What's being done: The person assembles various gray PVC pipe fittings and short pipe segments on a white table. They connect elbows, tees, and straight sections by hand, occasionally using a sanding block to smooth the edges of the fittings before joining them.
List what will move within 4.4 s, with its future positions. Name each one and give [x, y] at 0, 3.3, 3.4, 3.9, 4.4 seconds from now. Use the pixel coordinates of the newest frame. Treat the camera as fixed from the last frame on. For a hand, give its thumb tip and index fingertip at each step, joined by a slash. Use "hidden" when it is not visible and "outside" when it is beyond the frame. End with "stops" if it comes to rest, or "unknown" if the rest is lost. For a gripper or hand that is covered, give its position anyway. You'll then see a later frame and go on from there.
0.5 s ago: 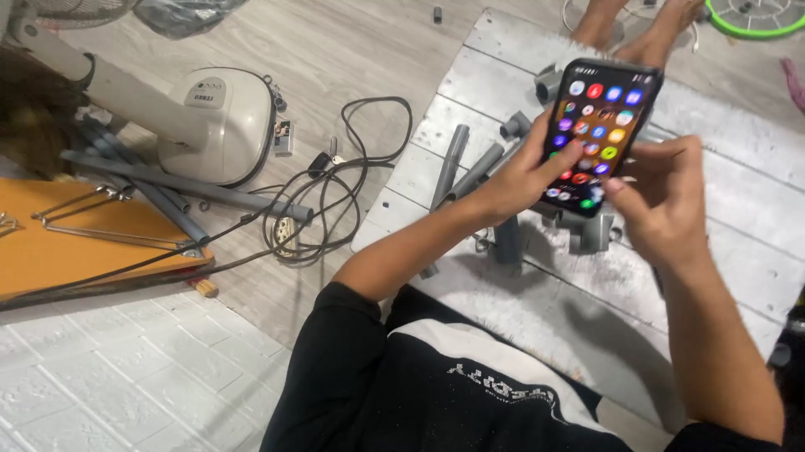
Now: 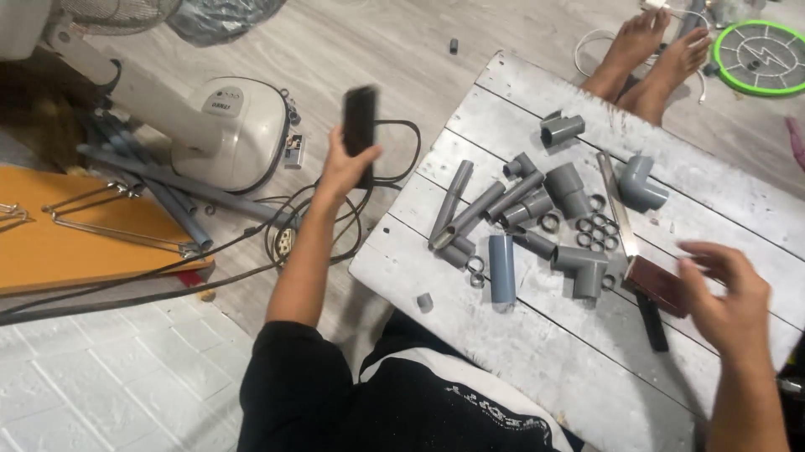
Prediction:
black smartphone: [360, 132] [364, 210] stops
white plank-pattern table: [591, 257] [575, 237] [566, 236] [567, 235] [599, 273]
left hand: [379, 148]/[348, 123] [452, 124]/[442, 130] [452, 124]/[443, 133] [445, 120]/[440, 131] [437, 126]/[438, 125]

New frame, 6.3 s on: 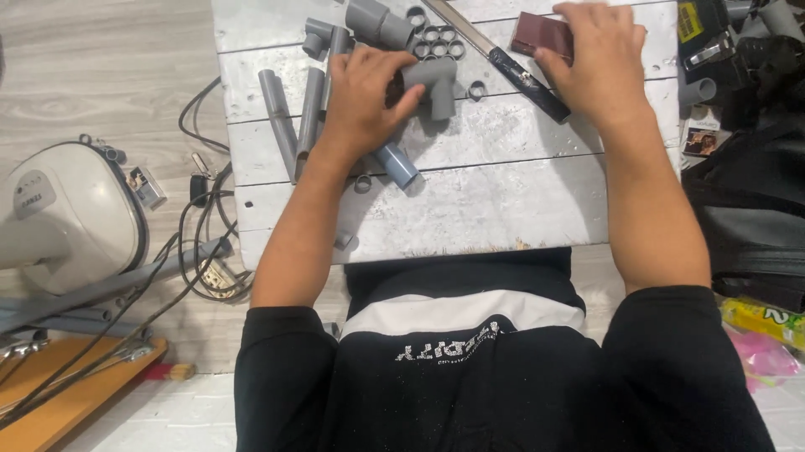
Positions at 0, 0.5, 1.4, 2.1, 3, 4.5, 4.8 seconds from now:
gray PVC elbow fitting with long arms: [434, 82] [436, 73] [426, 69] [378, 57] [417, 96] [342, 39] [317, 51]
reddish-brown sanding block: [543, 36] [471, 60] [430, 98] [438, 88] [434, 112] [431, 91] [431, 91]
left hand: [422, 88]/[416, 59] [422, 96]/[415, 65] [425, 93]/[407, 71] [381, 90]/[364, 11] [415, 104]/[420, 58] [310, 35]/[325, 16] [295, 39]/[316, 29]
right hand: [539, 48]/[558, 13] [487, 78]/[479, 46] [475, 120]/[454, 42] [477, 99]/[475, 25] [474, 122]/[464, 51] [371, 251]/[342, 222] [356, 226]/[339, 228]

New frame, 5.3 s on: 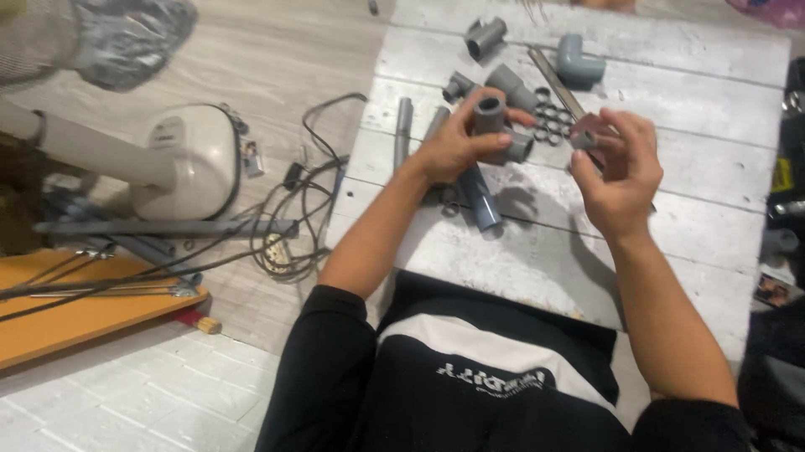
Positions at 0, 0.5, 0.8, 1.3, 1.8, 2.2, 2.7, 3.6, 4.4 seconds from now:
gray PVC elbow fitting with long arms: [498, 128] [514, 143] [499, 116] [510, 126] [527, 174] [525, 167] [526, 164] [523, 165] [524, 142]
small short gray pipe piece: [584, 141] [547, 162] [561, 151] [584, 134] [560, 154] [558, 149] [559, 144] [558, 152] [560, 163]
left hand: [511, 139]/[507, 106] [527, 147]/[526, 125] [510, 113]/[507, 101] [522, 141]/[522, 116] [534, 176]/[555, 157] [536, 168]/[553, 156] [540, 164]/[546, 149] [538, 163]/[551, 153] [522, 134]/[532, 118]
right hand: [580, 149]/[595, 117] [526, 178]/[546, 147] [567, 163]/[575, 149] [586, 145]/[590, 133] [570, 154]/[573, 140] [566, 153]/[566, 140] [560, 156]/[562, 135] [562, 162]/[550, 149] [519, 176]/[543, 138]

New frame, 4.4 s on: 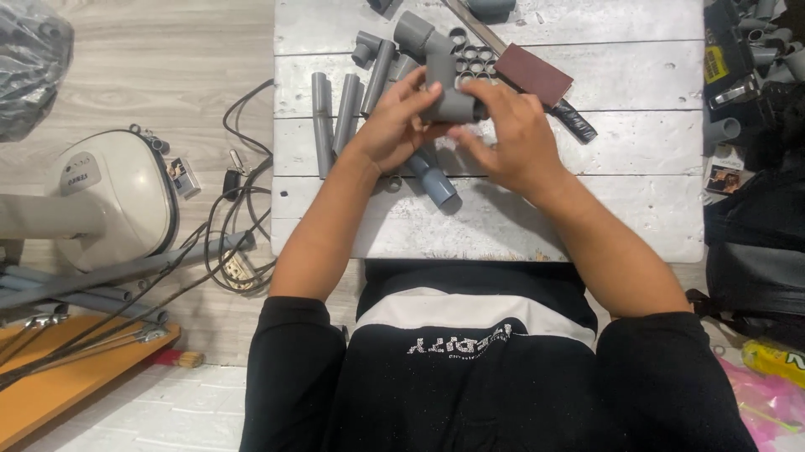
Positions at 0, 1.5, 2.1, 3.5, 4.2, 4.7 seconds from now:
gray PVC elbow fitting with long arms: [445, 95] [497, 77] [480, 87] stops
small short gray pipe piece: [482, 110] [441, 71] [438, 76] [436, 87] [437, 88] [409, 82]
left hand: [440, 87]/[450, 66] [436, 78]/[430, 65] [438, 80]/[436, 70] [440, 88]/[441, 90] [441, 87]/[442, 90] [413, 88]/[420, 75]
right hand: [449, 134]/[463, 86] [522, 76]/[533, 52] [509, 80]/[516, 63] stops

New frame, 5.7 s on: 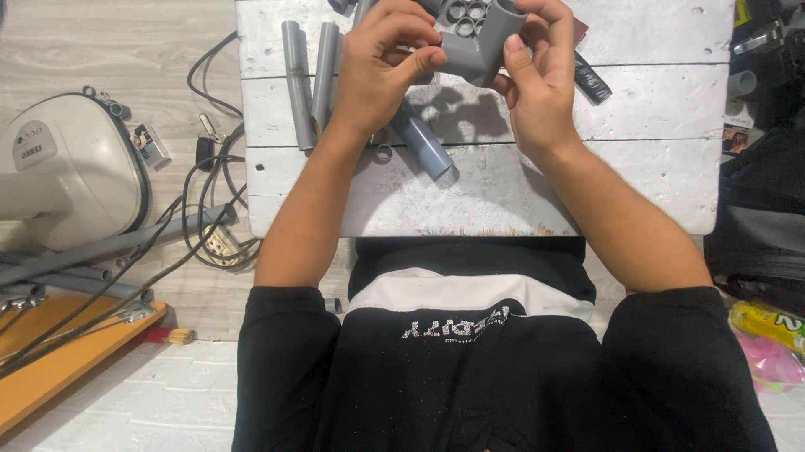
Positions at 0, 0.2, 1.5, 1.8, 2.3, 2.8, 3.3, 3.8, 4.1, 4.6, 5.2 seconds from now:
gray PVC elbow fitting with long arms: [482, 46] [482, 48] [476, 54] [467, 64] [491, 35] [520, 14] [498, 42] [481, 70] [474, 75] [470, 89] [465, 81]
small short gray pipe piece: [434, 48] [435, 47] [429, 62] [433, 55] [439, 43] [404, 4] [405, 9] [439, 45] [445, 51] hidden hidden
left hand: [447, 50]/[437, 42] [448, 47]/[440, 42] [471, 98]/[457, 92] [473, 102]/[462, 107] [454, 70]/[456, 64] [417, 21]/[425, 6] [408, 21]/[426, 20] [449, 58]/[450, 58] [450, 65]/[456, 80] [462, 116]/[447, 120] [472, 122]/[476, 104]
right hand: [511, 36]/[519, 8] [512, 36]/[521, 8] [505, 39]/[511, 11] [498, 51]/[502, 20] [530, 22]/outside outside [518, 26]/outside [482, 56]/[492, 17] [482, 53]/[484, 25] [463, 82]/[467, 47] [480, 78]/[476, 32]

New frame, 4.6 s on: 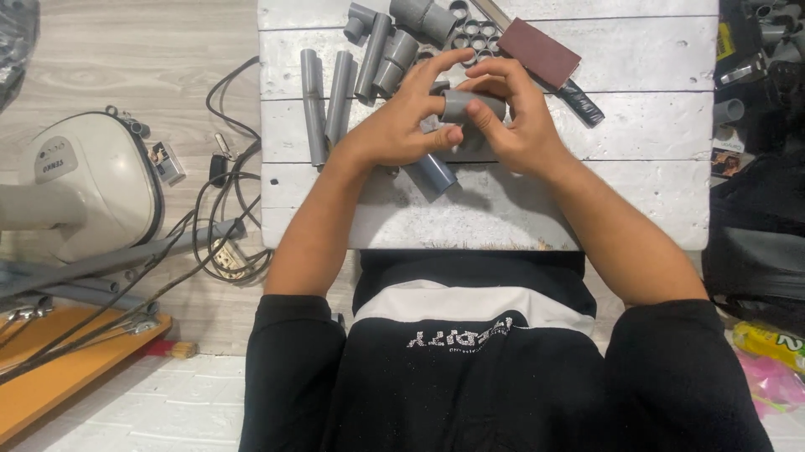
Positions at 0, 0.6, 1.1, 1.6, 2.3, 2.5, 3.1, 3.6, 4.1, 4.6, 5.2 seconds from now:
gray PVC elbow fitting with long arms: [473, 112] [469, 104] [426, 56] [434, 64] [432, 58] [453, 77] [447, 79] [446, 76] [437, 67] [436, 63] [441, 59]
reddish-brown sanding block: [540, 53] [540, 53] [525, 46] [503, 40] [471, 52] [481, 50] [483, 59] [476, 48] [469, 52] [466, 49] [470, 45]
left hand: [466, 136]/[451, 140] [475, 141]/[478, 126] [446, 108]/[441, 17] [440, 73]/[451, 54] [444, 66]/[452, 59] [454, 78]/[466, 67] [462, 99]/[468, 63] [457, 87]/[467, 69] [452, 79]/[450, 83] [449, 75]/[458, 62] [440, 72]/[451, 71]
right hand: [467, 105]/[470, 74] [482, 102]/[479, 62] [505, 74]/[532, 18] [519, 55]/[522, 24] [482, 99]/[477, 46] [491, 97]/[483, 40] [483, 107]/[483, 44] [479, 94]/[481, 42] [473, 98]/[476, 45] [470, 98]/[474, 39] [479, 94]/[480, 37]

